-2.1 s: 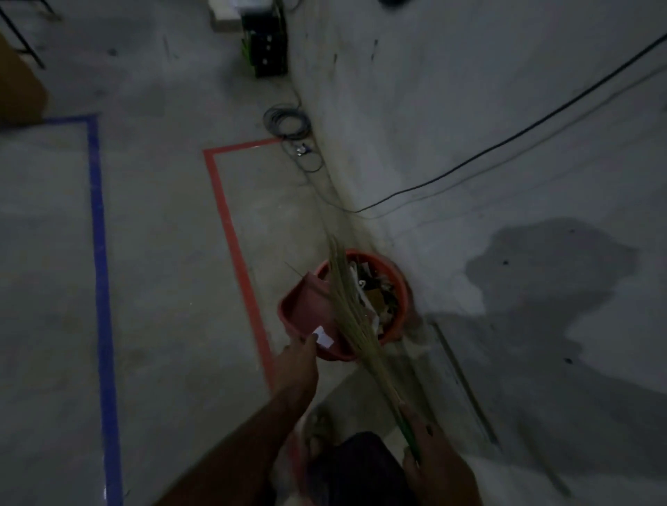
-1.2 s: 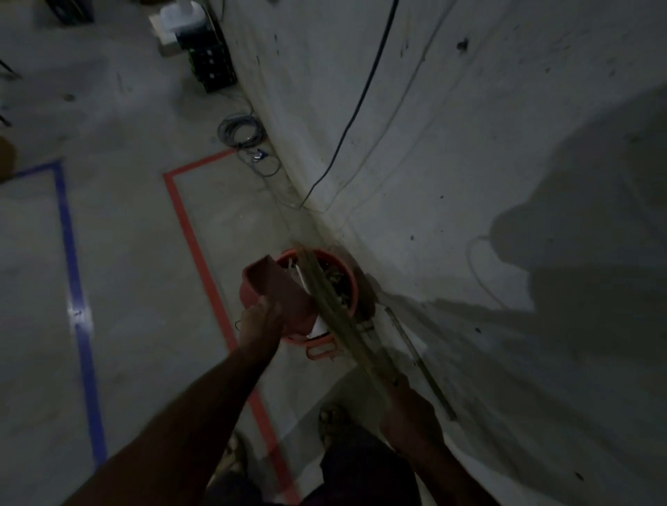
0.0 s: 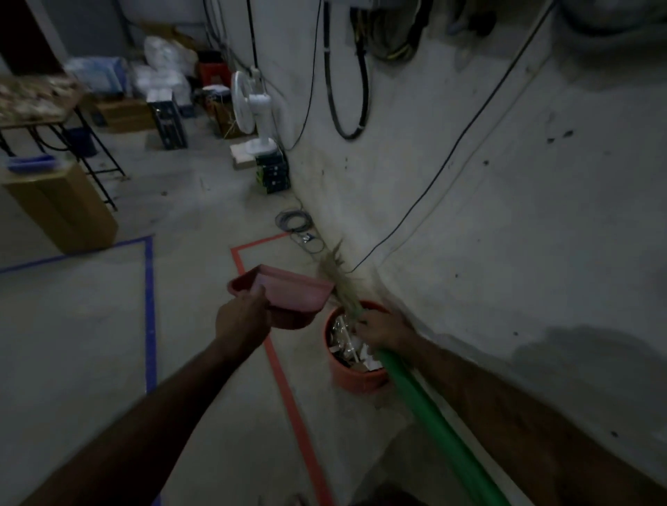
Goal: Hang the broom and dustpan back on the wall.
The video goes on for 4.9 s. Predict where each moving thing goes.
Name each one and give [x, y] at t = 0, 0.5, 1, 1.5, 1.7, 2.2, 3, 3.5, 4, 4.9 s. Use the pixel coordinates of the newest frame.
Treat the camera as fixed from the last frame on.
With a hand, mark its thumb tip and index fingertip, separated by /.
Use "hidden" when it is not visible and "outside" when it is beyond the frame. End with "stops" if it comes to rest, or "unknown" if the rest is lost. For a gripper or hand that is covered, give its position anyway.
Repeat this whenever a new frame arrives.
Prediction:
grass broom with green handle: [365, 329] [362, 302] [396, 356] outside hidden hidden hidden hidden hidden hidden
red plastic dustpan: [283, 294] [300, 311] [297, 426] hidden hidden hidden hidden hidden hidden hidden
left hand: [264, 309]/[262, 299] [281, 279]/[272, 265] [327, 318]/[321, 224] unknown
right hand: [359, 335]/[359, 330] [377, 297]/[366, 287] [396, 267]/[437, 274] unknown

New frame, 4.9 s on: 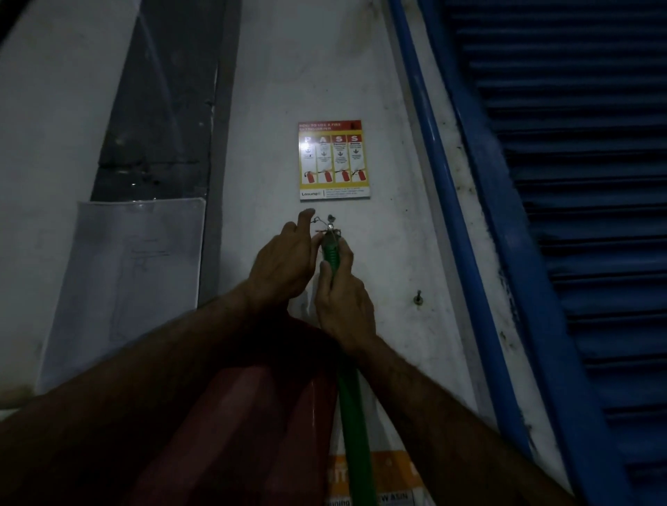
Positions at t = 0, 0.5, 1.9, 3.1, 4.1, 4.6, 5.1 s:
red plastic dustpan: [261, 417] [270, 411] [260, 415] [350, 396] [340, 403] [339, 401] [335, 380]
left hand: [321, 233]/[311, 210] [329, 247]/[324, 236] [304, 246]/[302, 223] [326, 247]/[344, 225] [331, 244]/[330, 204] [330, 230]/[326, 232] [317, 225]/[319, 231]
right hand: [325, 265]/[339, 241] [337, 244]/[336, 245] [308, 281]/[317, 257] [321, 251]/[324, 222] [333, 246]/[337, 220] [339, 234]/[341, 230] [341, 220]/[342, 223]

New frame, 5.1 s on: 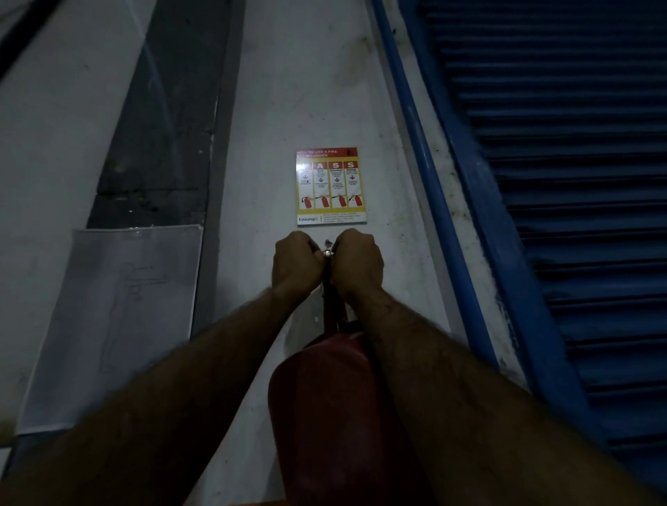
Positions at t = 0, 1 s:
red plastic dustpan: [333, 412] [347, 438]
left hand: [315, 252]/[316, 258] [334, 285]/[322, 272]
right hand: [338, 247]/[340, 250] [338, 295]/[335, 288]

